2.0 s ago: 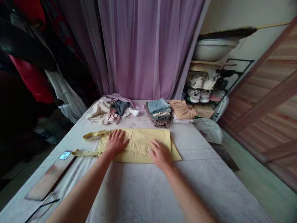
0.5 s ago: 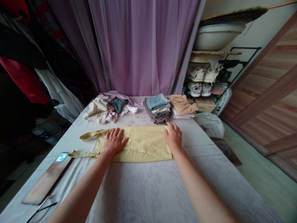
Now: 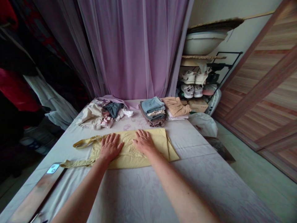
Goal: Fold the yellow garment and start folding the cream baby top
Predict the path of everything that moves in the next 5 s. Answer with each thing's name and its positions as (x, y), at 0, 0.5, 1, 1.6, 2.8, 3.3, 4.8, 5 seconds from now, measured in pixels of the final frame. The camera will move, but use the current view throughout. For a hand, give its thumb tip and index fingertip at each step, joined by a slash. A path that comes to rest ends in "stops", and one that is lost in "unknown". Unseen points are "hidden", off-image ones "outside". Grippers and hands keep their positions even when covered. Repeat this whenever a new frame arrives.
yellow strappy garment: (132, 149) (132, 149) (132, 149) (132, 149) (128, 153) (130, 149) (133, 163) (143, 157)
left hand: (122, 142)/(119, 135) (122, 142)/(118, 135) (140, 145)/(137, 137) (120, 146)/(116, 138) (86, 145)/(82, 140) (75, 150)/(77, 150) (128, 124)/(126, 128) (145, 128)/(145, 131)
right hand: (133, 139)/(135, 132) (154, 135)/(156, 130) (155, 136)/(155, 131) (152, 136)/(153, 131) (148, 150)/(145, 142) (116, 163)/(116, 151) (141, 131)/(134, 129) (153, 125)/(141, 129)

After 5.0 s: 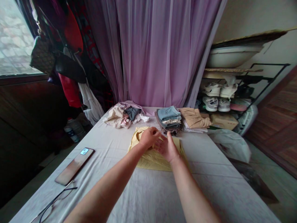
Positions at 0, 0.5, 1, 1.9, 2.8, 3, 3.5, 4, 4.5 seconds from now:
yellow strappy garment: (155, 155) (160, 153) (161, 152) (159, 152) (157, 152) (159, 152) (157, 156) (153, 154) (154, 157)
left hand: (160, 132)/(159, 135) (154, 138)/(153, 133) (155, 151)/(151, 141) (152, 144)/(152, 139) (138, 152)/(135, 146) (138, 154)/(133, 155) (135, 152)/(133, 153) (137, 156)/(136, 156) (137, 153)/(138, 153)
right hand: (168, 131)/(155, 133) (165, 143)/(165, 138) (174, 138)/(172, 135) (167, 146)/(167, 140) (181, 151)/(182, 144) (180, 152)/(181, 148) (160, 135)/(160, 134) (144, 127)/(146, 130) (151, 138)/(154, 139)

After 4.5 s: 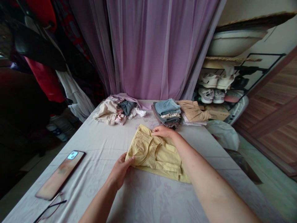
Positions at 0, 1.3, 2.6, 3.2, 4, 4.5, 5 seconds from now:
yellow strappy garment: (155, 155) (145, 155) (145, 140) (142, 131) (141, 136) stops
left hand: (136, 155)/(137, 153) (121, 157)/(131, 148) (131, 144)/(133, 145) (130, 130)/(127, 137) (139, 132)/(138, 127) (136, 132)/(132, 127) (130, 133)/(126, 129)
right hand: (150, 135)/(153, 135) (169, 149)/(159, 143) (155, 136)/(155, 138) (156, 126)/(156, 131) (141, 133)/(140, 127) (144, 132)/(145, 127) (156, 134)/(155, 130)

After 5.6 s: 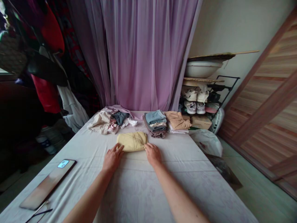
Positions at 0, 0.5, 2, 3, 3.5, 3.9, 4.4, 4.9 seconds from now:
yellow strappy garment: (132, 141) (131, 148) (140, 151) (180, 117) (179, 115) (179, 117) stops
left hand: (123, 151)/(124, 145) (115, 149)/(119, 143) (135, 149)/(132, 147) (177, 115)/(170, 110) (176, 115)/(172, 110) (176, 120)/(173, 114) (157, 144)/(160, 141) (131, 145)/(134, 143)
right hand: (147, 147)/(143, 145) (135, 158)/(132, 159) (152, 148)/(150, 151) (186, 143)/(181, 146) (183, 143)/(179, 147) (182, 143)/(178, 147) (180, 144)/(176, 147) (164, 143)/(161, 146)

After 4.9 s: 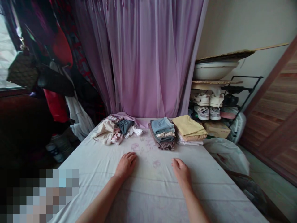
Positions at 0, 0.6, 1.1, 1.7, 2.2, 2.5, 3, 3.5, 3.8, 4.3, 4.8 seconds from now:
cream baby top: (105, 131) (105, 131) (116, 134) (129, 160) (129, 160) (122, 165) (135, 158) (140, 167) (134, 156) (139, 161) (133, 149)
left hand: (135, 159)/(138, 157) (109, 145)/(104, 142) (132, 144)/(134, 144) (132, 169)/(135, 163) (121, 169)/(124, 168) (134, 181)/(136, 183) (127, 176)/(129, 163) (120, 166)/(126, 157) (113, 137)/(116, 134) (101, 107)/(104, 110) (98, 113)/(98, 112)
right hand: (173, 159)/(170, 161) (158, 157)/(156, 161) (158, 156)/(157, 159) (149, 168)/(148, 164) (158, 168)/(158, 162) (145, 166)/(135, 157) (150, 150)/(149, 152) (156, 161)/(153, 156) (158, 138)/(162, 140) (160, 135)/(162, 128) (170, 131)/(170, 134)

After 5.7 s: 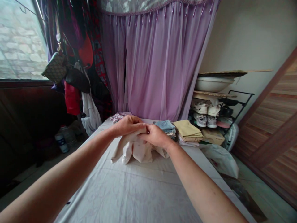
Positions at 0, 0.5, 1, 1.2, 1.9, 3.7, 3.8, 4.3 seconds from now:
cream baby top: (139, 147) (170, 170) (169, 160) (165, 154) (156, 141) (151, 169) (151, 170) (144, 170)
left hand: (145, 125)/(142, 130) (149, 139)/(160, 138) (146, 140)/(145, 141) (138, 125)/(138, 129) (129, 103)/(122, 108) (159, 152)/(158, 145) (159, 153)/(158, 145) (157, 168)/(157, 160)
right hand: (141, 135)/(139, 130) (175, 139)/(175, 140) (189, 134)/(189, 129) (190, 133)/(185, 126) (200, 120)/(198, 121) (189, 155)/(188, 153) (193, 156)/(191, 154) (184, 161)/(185, 155)

